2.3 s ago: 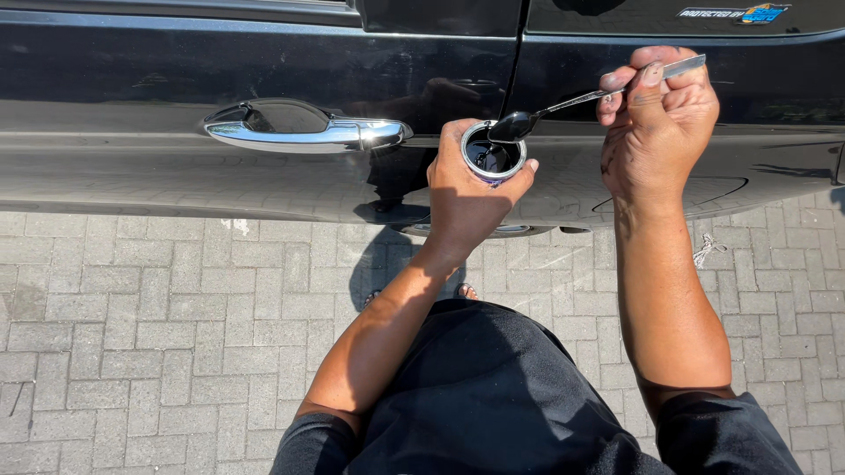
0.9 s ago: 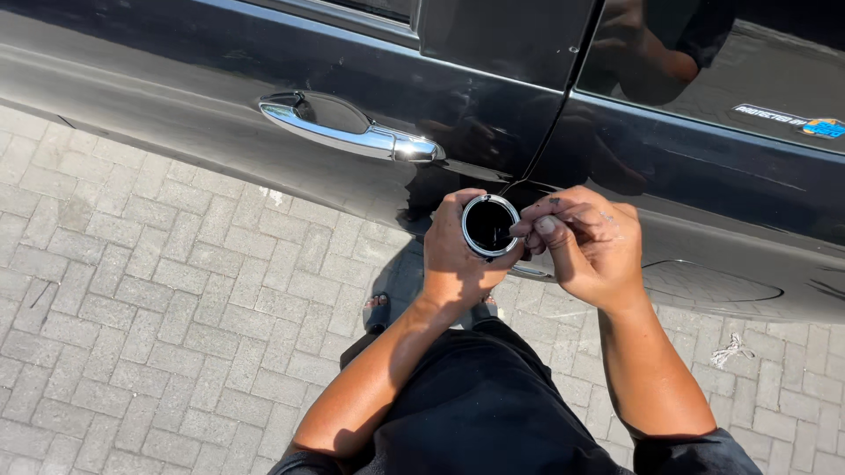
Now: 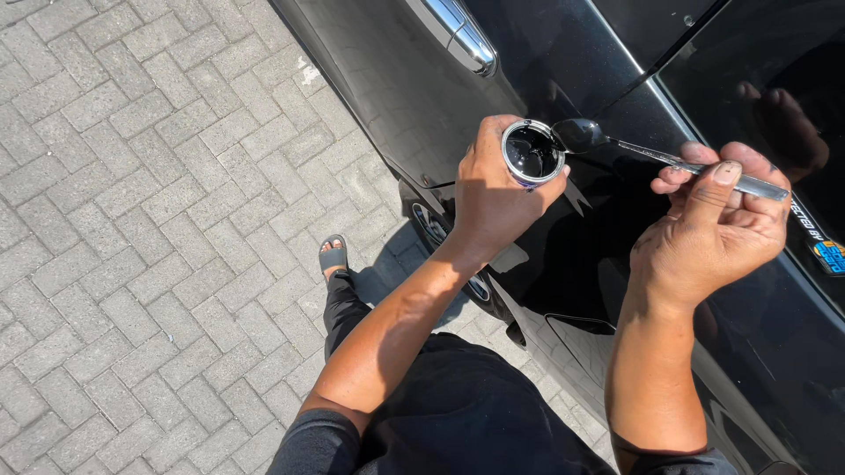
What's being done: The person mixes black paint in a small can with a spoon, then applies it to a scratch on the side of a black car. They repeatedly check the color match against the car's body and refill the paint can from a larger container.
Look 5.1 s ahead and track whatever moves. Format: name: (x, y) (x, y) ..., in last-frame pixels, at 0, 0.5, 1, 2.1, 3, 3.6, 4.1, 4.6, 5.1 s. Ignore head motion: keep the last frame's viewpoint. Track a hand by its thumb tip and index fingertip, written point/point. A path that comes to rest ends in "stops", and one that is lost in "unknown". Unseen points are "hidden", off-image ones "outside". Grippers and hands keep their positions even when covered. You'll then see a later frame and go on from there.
small can of black paint: (532, 153) (532, 152) (529, 178) (532, 146) (515, 248) outside outside outside outside
metal spoon: (671, 161) (670, 164) (571, 186) (644, 198) (551, 271) outside outside outside outside
left hand: (566, 174)/(523, 128) (564, 173)/(526, 123) (547, 204)/(538, 142) (559, 181)/(536, 114) (527, 289)/(535, 210) outside outside outside outside
right hand: (733, 158)/(732, 156) (732, 161)/(729, 164) (598, 161)/(588, 167) (708, 210)/(707, 213) (550, 264)/(548, 261) outside outside outside outside

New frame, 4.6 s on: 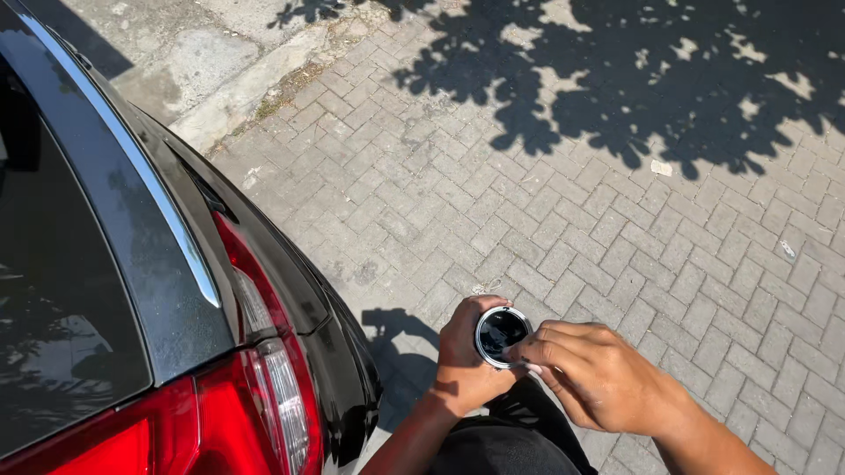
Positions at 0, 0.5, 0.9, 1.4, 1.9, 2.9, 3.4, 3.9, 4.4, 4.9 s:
small can of black paint: (503, 336) (390, 72) outside outside outside outside outside outside outside outside
metal spoon: (464, 350) (398, 29) outside outside outside outside outside outside outside outside
left hand: (526, 348)/(505, 306) (411, 70)/(380, 56) outside outside outside outside outside outside outside outside
right hand: (535, 371)/(514, 356) (405, 33)/(394, 38) outside outside outside outside outside outside outside outside

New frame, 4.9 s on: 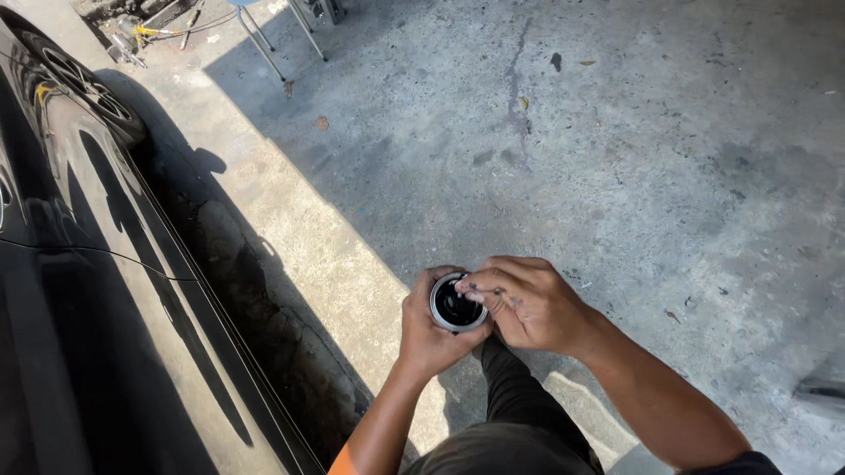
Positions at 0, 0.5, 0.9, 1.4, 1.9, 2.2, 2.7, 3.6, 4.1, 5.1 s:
small can of black paint: (458, 302) (489, 44) outside outside outside outside outside outside outside outside
metal spoon: (475, 292) outside outside hidden hidden hidden hidden hidden hidden hidden
left hand: (487, 317)/(457, 273) (512, 56)/(492, 26) outside outside outside outside outside outside outside outside
right hand: (473, 286)/(464, 296) outside outside outside outside outside outside outside outside outside

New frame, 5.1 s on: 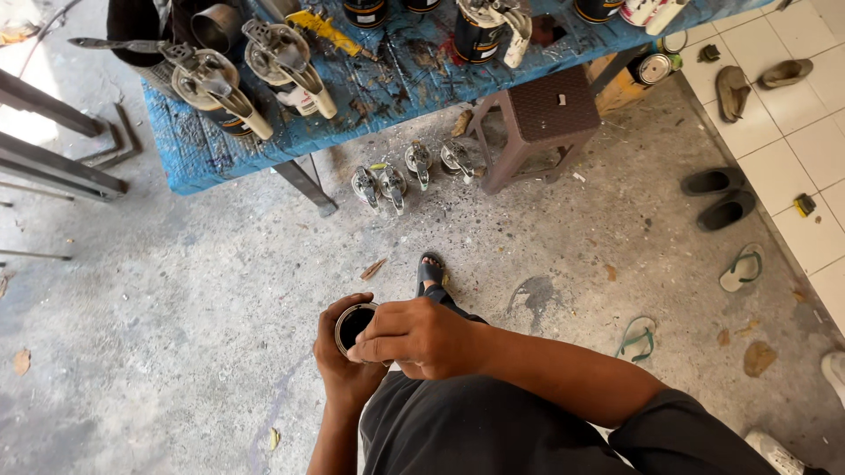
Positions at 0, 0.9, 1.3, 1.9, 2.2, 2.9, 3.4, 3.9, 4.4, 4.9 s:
small can of black paint: (358, 330) (415, 245) (441, 149) (419, 88) (412, 77) (438, 12) outside outside outside (464, 6)
metal spoon: hidden (441, 213) (448, 122) (427, 64) (426, 48) outside outside outside outside outside
large white and pink paint can with pouring lid: (652, 11) (652, 11) (652, 11) (708, 19) (689, 128) outside outside outside outside outside
left hand: (385, 333)/(361, 303) (452, 246)/(417, 213) (475, 146)/(436, 120) (453, 91)/(415, 61) (447, 82)/(410, 49) (474, 9)/outside (485, 4)/outside outside outside (500, 15)/outside
right hand: (376, 343)/(350, 354) (476, 235)/(490, 124) outside/(694, 7) outside (673, 65)/(693, 92) outside outside outside outside outside

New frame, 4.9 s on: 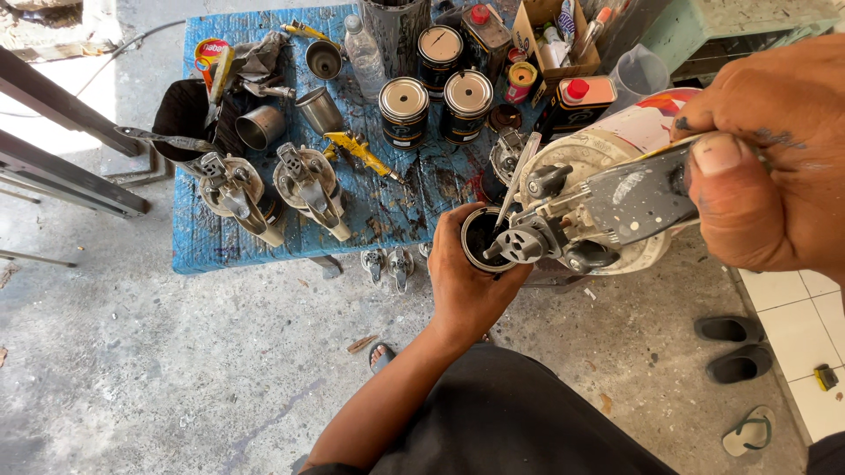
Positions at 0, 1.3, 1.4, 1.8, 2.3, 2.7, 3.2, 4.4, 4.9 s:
small can of black paint: (491, 239) (528, 223) (522, 226) (487, 242) (509, 236) (514, 240) (433, 278) outside outside
metal spoon: (515, 183) (568, 175) (559, 182) (503, 203) (517, 198) (523, 198) (438, 235) hidden hidden
large white and pink paint can with pouring lid: (613, 189) (689, 255) (680, 271) (682, 296) (732, 163) (718, 159) (726, 177) hidden hidden
left hand: (526, 257)/(485, 209) (570, 242)/(533, 189) (559, 245)/(528, 193) (517, 250)/(487, 214) (538, 240)/(506, 212) (545, 239)/(512, 216) (463, 276)/(422, 254) outside outside
right hand: (705, 141)/(690, 144) outside/(814, 238) (800, 327)/(776, 289) (740, 314)/(726, 307) (756, 184)/(747, 182) (744, 169)/(737, 196) (431, 246)/(429, 233) outside outside

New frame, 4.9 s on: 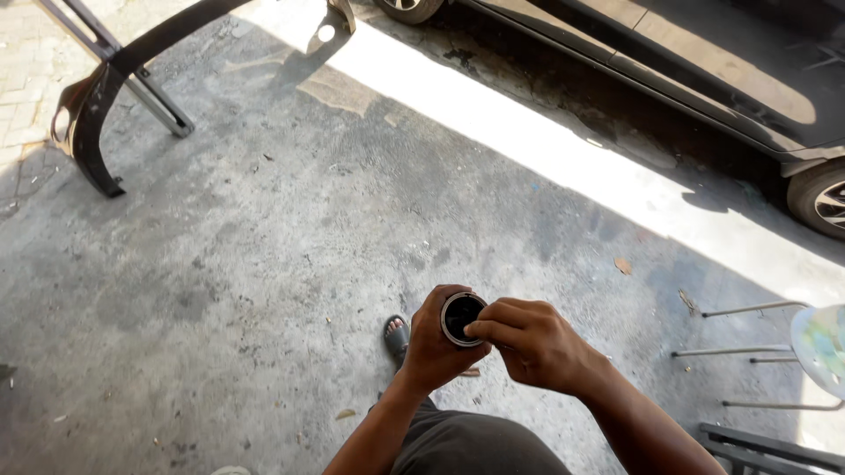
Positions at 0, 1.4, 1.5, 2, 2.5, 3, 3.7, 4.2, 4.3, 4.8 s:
small can of black paint: (465, 319) outside outside outside outside outside outside outside outside outside
left hand: (484, 339)/(468, 296) outside outside outside outside outside outside outside outside outside
right hand: (496, 325)/(469, 332) outside outside outside outside outside outside outside outside outside

